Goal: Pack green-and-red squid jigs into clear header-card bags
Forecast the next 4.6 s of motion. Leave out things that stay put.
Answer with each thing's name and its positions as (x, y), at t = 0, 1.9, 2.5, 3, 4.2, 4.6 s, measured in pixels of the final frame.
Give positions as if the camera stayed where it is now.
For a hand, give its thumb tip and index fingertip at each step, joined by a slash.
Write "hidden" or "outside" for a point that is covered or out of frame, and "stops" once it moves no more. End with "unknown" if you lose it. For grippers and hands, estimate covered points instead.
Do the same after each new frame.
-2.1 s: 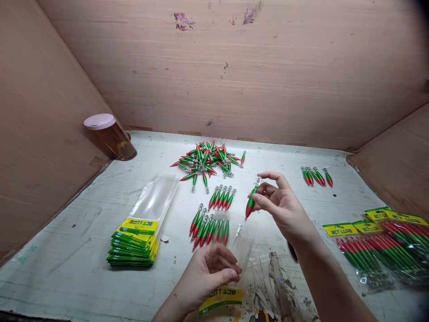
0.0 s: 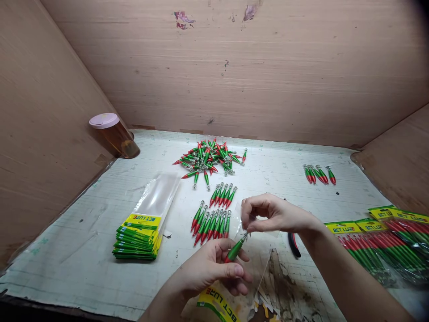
clear bag with yellow header card: (233, 273) (207, 272) (207, 257) (224, 269) (237, 276) (231, 259)
green-and-red squid jig: (235, 250) (198, 262) (193, 250) (213, 253) (225, 255) (215, 245)
green-and-red squid jig: (231, 197) (231, 197) (231, 197) (246, 197) (236, 254) (223, 246)
left hand: (246, 273)/(245, 261) (216, 269)/(215, 262) (206, 244)/(203, 241) (230, 254)/(226, 245) (240, 267)/(241, 251) (226, 244)/(228, 230)
right hand: (247, 232)/(244, 229) (249, 200)/(247, 203) (232, 187)/(233, 186) (246, 185)/(251, 183) (238, 238)/(238, 235) (235, 211)/(238, 212)

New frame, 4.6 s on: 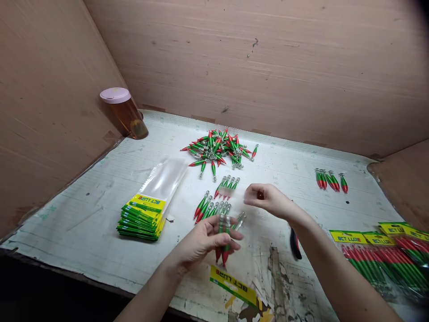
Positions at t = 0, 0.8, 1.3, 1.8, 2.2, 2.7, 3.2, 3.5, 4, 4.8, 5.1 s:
clear bag with yellow header card: (236, 252) (228, 259) (237, 266) (237, 267) (221, 257) (222, 255) (225, 253) (232, 258) (201, 230) (212, 234) (214, 236)
green-and-red squid jig: (220, 236) (218, 240) (226, 244) (227, 244) (210, 241) (211, 240) (214, 239) (220, 240) (187, 223) (199, 227) (202, 228)
green-and-red squid jig: (227, 238) (224, 243) (233, 246) (233, 246) (217, 243) (218, 242) (221, 241) (226, 243) (193, 225) (205, 228) (208, 229)
green-and-red squid jig: (239, 224) (256, 196) (247, 242) (240, 248) (223, 246) (223, 246) (228, 249) (231, 249) (198, 228) (210, 231) (214, 231)
green-and-red squid jig: (224, 217) (224, 217) (224, 217) (224, 217) (224, 217) (224, 217) (224, 217) (224, 217) (224, 217) (235, 225) (234, 226)
left hand: (232, 237)/(233, 223) (233, 257)/(235, 232) (242, 266)/(244, 241) (242, 263)/(243, 242) (226, 256)/(228, 234) (225, 254)/(227, 230) (229, 253)/(231, 237) (232, 252)/(234, 235) (202, 227)/(203, 213) (217, 231)/(214, 220) (219, 232)/(216, 221)
right hand: (242, 205)/(245, 207) (270, 194)/(268, 193) (260, 236)/(256, 225) (248, 240)/(244, 232) (243, 216)/(233, 221) (247, 217)/(230, 227) (242, 221)/(238, 232) (247, 225)/(243, 222) (237, 204)/(238, 205) (235, 211)/(234, 209) (245, 214)/(240, 210)

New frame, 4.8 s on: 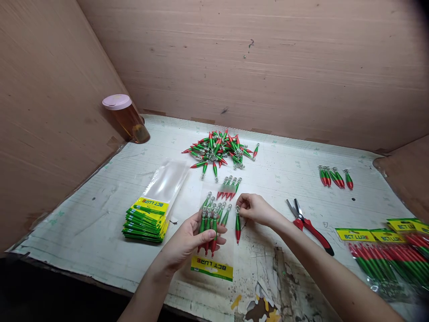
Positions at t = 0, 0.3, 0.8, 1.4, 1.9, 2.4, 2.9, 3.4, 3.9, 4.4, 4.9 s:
clear bag with yellow header card: (215, 234) (217, 236) (216, 236) (218, 238) (226, 250) (230, 252) (236, 257) (238, 257) (239, 261) stops
green-and-red squid jig: (202, 228) (205, 229) (205, 227) (206, 229) (216, 240) (219, 241) (223, 242) (225, 244) (226, 247) stops
green-and-red squid jig: (208, 229) (211, 230) (210, 228) (212, 230) (223, 242) (225, 243) (230, 245) (232, 246) (234, 250) stops
green-and-red squid jig: (214, 232) (217, 232) (216, 230) (218, 232) (229, 244) (232, 245) (237, 247) (239, 249) (241, 253) stops
green-and-red squid jig: (238, 224) (238, 226) (237, 227) (242, 222) (260, 206) (260, 234) (266, 245) (264, 253) (266, 261) (269, 265) (269, 267)
green-and-red squid jig: (225, 217) (225, 217) (232, 222) (238, 220) (255, 203) (255, 233) (265, 242) (262, 250) (260, 257) (259, 263) (260, 262)
left hand: (219, 231)/(216, 221) (222, 233)/(219, 222) (220, 232)/(219, 221) (222, 234)/(220, 222) (237, 250)/(232, 240) (241, 250)/(238, 240) (245, 252)/(242, 240) (246, 256)/(243, 243) (247, 265)/(248, 245) (247, 269)/(250, 246) (249, 268)/(253, 244)
right hand: (238, 211)/(237, 209) (248, 213)/(243, 210) (236, 207)/(238, 209) (249, 212)/(249, 209) (265, 186)/(267, 184) (260, 211)/(259, 209) (259, 229)/(259, 223) (263, 233)/(265, 234) (266, 239)/(265, 239) (276, 249)/(267, 244) (273, 251)/(268, 246)

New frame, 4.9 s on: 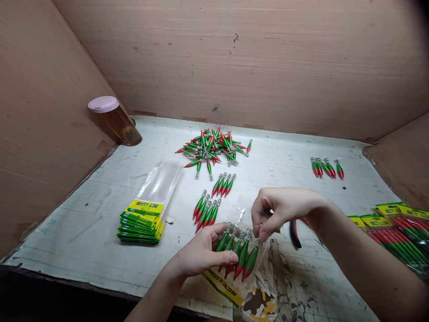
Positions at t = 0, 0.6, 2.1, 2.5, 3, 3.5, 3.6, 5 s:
clear bag with yellow header card: (235, 257) (235, 257) (236, 255) (238, 257) (234, 251) (240, 244) (241, 236) (256, 221)
green-and-red squid jig: (222, 244) (223, 243) (224, 246) (225, 245) (222, 236) (228, 233) (230, 231) (248, 221)
green-and-red squid jig: (229, 246) (230, 245) (231, 249) (232, 248) (229, 238) (235, 235) (237, 233) (253, 222)
green-and-red squid jig: (237, 249) (237, 249) (238, 253) (240, 251) (236, 242) (241, 238) (244, 235) (258, 222)
green-and-red squid jig: (251, 259) (251, 258) (251, 265) (253, 266) (249, 251) (255, 244) (256, 237) (267, 223)
green-and-red squid jig: (243, 255) (244, 255) (245, 260) (246, 260) (242, 250) (248, 242) (250, 237) (263, 223)
left hand: (242, 262)/(246, 238) (242, 261)/(247, 237) (245, 264)/(243, 247) (245, 262)/(243, 243) (242, 248)/(239, 227) (247, 239)/(244, 220) (248, 233)/(245, 214) (245, 240)/(246, 246)
right hand: (264, 244)/(260, 239) (262, 240)/(257, 239) (262, 242)/(270, 250) (260, 240)/(253, 237) (290, 223)/(248, 226) (258, 220)/(254, 220) (262, 218)/(259, 219) (276, 244)/(272, 249)

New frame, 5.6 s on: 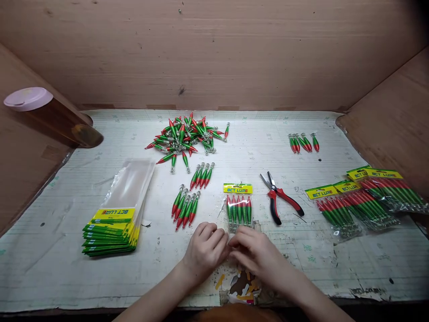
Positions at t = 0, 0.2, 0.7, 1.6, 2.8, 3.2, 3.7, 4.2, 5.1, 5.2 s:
clear bag with yellow header card: (239, 209) (239, 210) (235, 212) (236, 212) (233, 205) (233, 204) (232, 204) (231, 202) (376, 200) (367, 194)
green-and-red squid jig: (230, 210) (230, 211) (226, 214) (227, 213) (225, 207) (225, 207) (224, 208) (223, 204) hidden hidden
green-and-red squid jig: (249, 210) (248, 211) (244, 211) (245, 214) (243, 206) (243, 205) (242, 205) (242, 204) hidden hidden
green-and-red squid jig: (244, 210) (244, 211) (240, 212) (241, 214) (239, 207) (239, 206) (238, 206) (238, 204) hidden hidden
thin clear adhesive backing strip: (231, 238) (230, 240) (244, 237) (243, 252) hidden hidden hidden hidden (222, 204) (222, 204)
left hand: (228, 239)/(229, 241) (227, 244)/(226, 251) (232, 248)/(231, 254) (228, 245)/(232, 245) (219, 225)/(223, 230) (220, 223)/(223, 230) (218, 221)/(221, 219) (231, 232)/(233, 209) (214, 227)/(223, 212) (196, 213)/(194, 193)
right hand: (234, 250)/(232, 254) (231, 254)/(232, 259) (284, 228)/(280, 235) (256, 253)/(243, 244) (253, 223)/(253, 230) (251, 218)/(250, 224) (248, 213)/(251, 222) (250, 216)/(244, 206) (370, 201)/(379, 204) (377, 208)/(366, 219)

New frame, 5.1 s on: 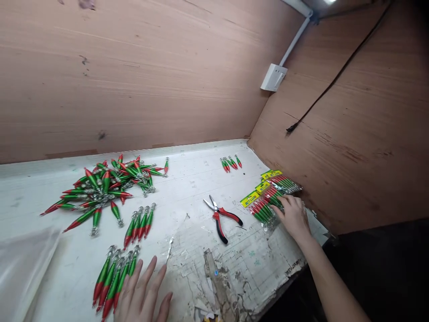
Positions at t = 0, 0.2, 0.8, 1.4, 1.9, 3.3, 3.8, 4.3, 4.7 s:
clear bag with yellow header card: (273, 199) (264, 199) hidden hidden hidden hidden hidden hidden hidden
green-and-red squid jig: (128, 276) (128, 276) (128, 276) (128, 276) (128, 276) (139, 292) (139, 277) outside outside
clear bag with yellow header card: (17, 282) (17, 282) outside outside outside outside outside outside outside
left hand: (160, 290)/(164, 266) (131, 284)/(125, 259) outside outside (132, 315)/(136, 293) outside outside outside/(129, 312) outside/(132, 315)
right hand: (271, 201)/(277, 200) (269, 207)/(269, 217) (194, 253)/(194, 246) (189, 255)/(188, 250) (147, 270)/(156, 260) (139, 267)/(137, 267) (140, 240)/(149, 233) (124, 313)/(133, 292) outside

